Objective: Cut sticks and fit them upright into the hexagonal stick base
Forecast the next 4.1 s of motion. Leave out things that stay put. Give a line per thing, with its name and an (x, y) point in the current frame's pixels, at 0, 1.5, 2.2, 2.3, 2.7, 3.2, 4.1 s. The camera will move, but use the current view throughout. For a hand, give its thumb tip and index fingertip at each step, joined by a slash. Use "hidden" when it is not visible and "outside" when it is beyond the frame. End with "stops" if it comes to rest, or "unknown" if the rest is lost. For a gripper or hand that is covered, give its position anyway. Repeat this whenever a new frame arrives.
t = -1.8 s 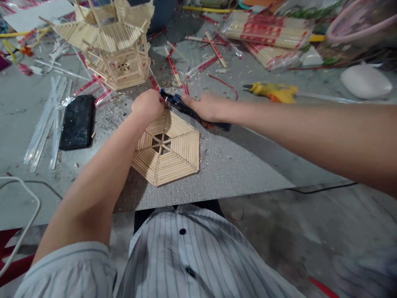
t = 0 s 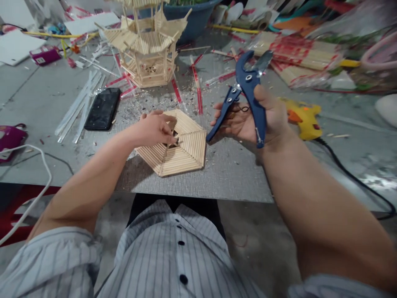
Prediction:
blue ratchet cutter: (247, 91) (244, 93) (244, 92) (244, 91) (244, 92) (243, 93) (258, 76)
thin wooden stick: (173, 137) (176, 136) (170, 134) (171, 134) (174, 139) (174, 140) (178, 110)
left hand: (173, 140)/(168, 140) (175, 135)/(170, 137) (171, 136)/(167, 138) (173, 139)/(170, 141) (174, 146)/(173, 145) (173, 148)/(169, 150) (179, 114)/(175, 121)
right hand: (250, 91)/(220, 109) (247, 89)/(216, 111) (255, 89)/(217, 110) (255, 89)/(217, 110) (253, 90)/(215, 111) (252, 91)/(215, 111) (227, 111)/(236, 92)

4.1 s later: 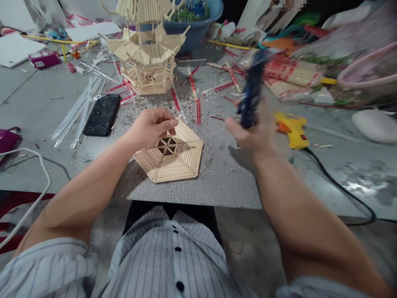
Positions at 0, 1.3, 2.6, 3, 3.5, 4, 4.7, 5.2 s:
blue ratchet cutter: (252, 91) (204, 119) (197, 126) (196, 128) (196, 128) (194, 126) (195, 124) (202, 118)
thin wooden stick: (177, 119) (185, 113) (184, 122) (185, 125) (184, 125) (181, 122) (182, 119) (180, 117)
left hand: (178, 123)/(175, 129) (179, 119)/(181, 114) (186, 126)/(176, 134) (189, 131)/(179, 137) (191, 128)/(178, 136) (184, 127)/(177, 134) (182, 126)/(178, 133) (181, 123)/(178, 128)
right hand: (224, 121)/(232, 104) (203, 135)/(204, 112) (198, 141)/(198, 120) (199, 144)/(198, 124) (201, 144)/(201, 132) (199, 142)/(202, 133) (199, 139)/(204, 134) (205, 134)/(210, 114)

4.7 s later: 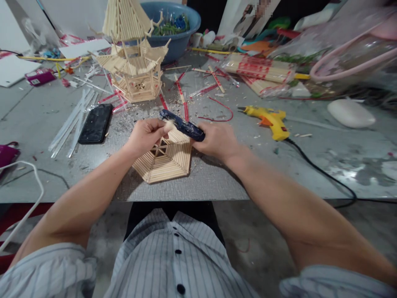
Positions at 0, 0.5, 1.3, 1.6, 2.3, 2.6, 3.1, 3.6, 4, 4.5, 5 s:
blue ratchet cutter: (184, 126) (189, 120) (191, 120) (191, 120) (191, 121) (191, 120) (191, 122) (186, 129) stops
thin wooden stick: (169, 123) (168, 121) (165, 147) (165, 147) (166, 147) (165, 147) (165, 147) (170, 128) stops
left hand: (170, 129)/(167, 135) (169, 126)/(167, 130) (165, 155)/(160, 156) (165, 155)/(160, 156) (165, 154)/(161, 156) (164, 155)/(161, 156) (163, 156)/(161, 157) (169, 129)/(164, 137) (173, 129)/(167, 138) (176, 129)/(167, 138) (172, 137)/(166, 141)
right hand: (189, 140)/(193, 135) (194, 134)/(197, 116) (191, 135)/(194, 118) (191, 135)/(194, 117) (191, 136)/(195, 117) (191, 135)/(194, 117) (191, 137)/(194, 118) (187, 141)/(185, 122) (189, 143)/(184, 124) (189, 143)/(188, 124) (190, 144)/(190, 130)

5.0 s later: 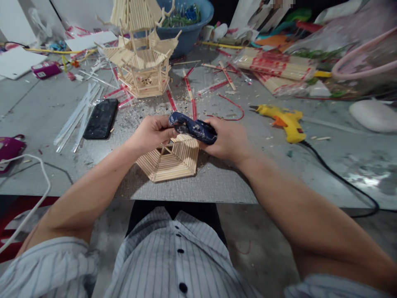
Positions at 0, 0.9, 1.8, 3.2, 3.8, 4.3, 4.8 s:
left hand: (180, 134)/(173, 138) (179, 131)/(172, 138) (179, 127)/(170, 130) (180, 131)/(172, 132) stops
right hand: (198, 142)/(198, 128) (198, 140)/(200, 133) (196, 139)/(198, 120) (194, 143)/(198, 128) (195, 141)/(201, 133) (196, 138)/(200, 119) (194, 140)/(197, 122)

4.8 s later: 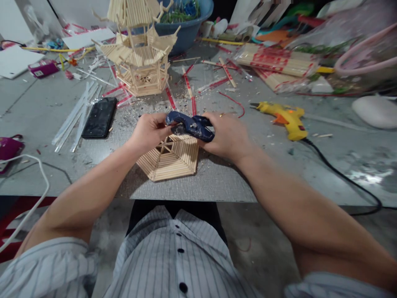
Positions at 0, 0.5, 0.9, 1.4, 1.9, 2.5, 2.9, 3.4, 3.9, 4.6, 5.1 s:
blue ratchet cutter: (190, 126) (190, 126) (191, 125) (203, 111) (201, 114) (201, 115) (199, 115) (198, 119) (193, 126) stops
thin wooden stick: (175, 124) (174, 125) (174, 124) (170, 137) (170, 143) (170, 143) (170, 144) (175, 123) stops
right hand: (194, 139)/(197, 120) (194, 140)/(197, 125) (196, 139)/(200, 128) (206, 130)/(208, 107) (203, 131)/(205, 108) (202, 132)/(204, 111) (201, 132)/(203, 110) (199, 135)/(200, 113) (196, 139)/(195, 121) stops

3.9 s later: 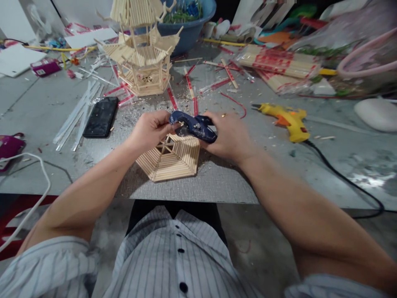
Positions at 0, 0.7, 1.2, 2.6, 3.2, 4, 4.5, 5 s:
blue ratchet cutter: (194, 126) (193, 127) (193, 127) (243, 75) (242, 78) (193, 125) stops
thin wooden stick: (177, 123) (176, 125) (176, 126) (173, 115) (171, 116) (179, 121) (176, 123) (176, 124)
left hand: (178, 124)/(168, 133) (179, 125)/(170, 135) (181, 126)/(172, 136) (169, 119)/(170, 123) (169, 119)/(170, 123) (179, 125)/(171, 134) (178, 125)/(170, 135) (175, 127)/(170, 136)
right hand: (197, 140)/(196, 121) (197, 140)/(196, 123) (197, 141)/(195, 123) (234, 101)/(246, 70) (240, 104)/(249, 73) (200, 138)/(195, 115) (197, 139)/(194, 119) (197, 139)/(194, 121)

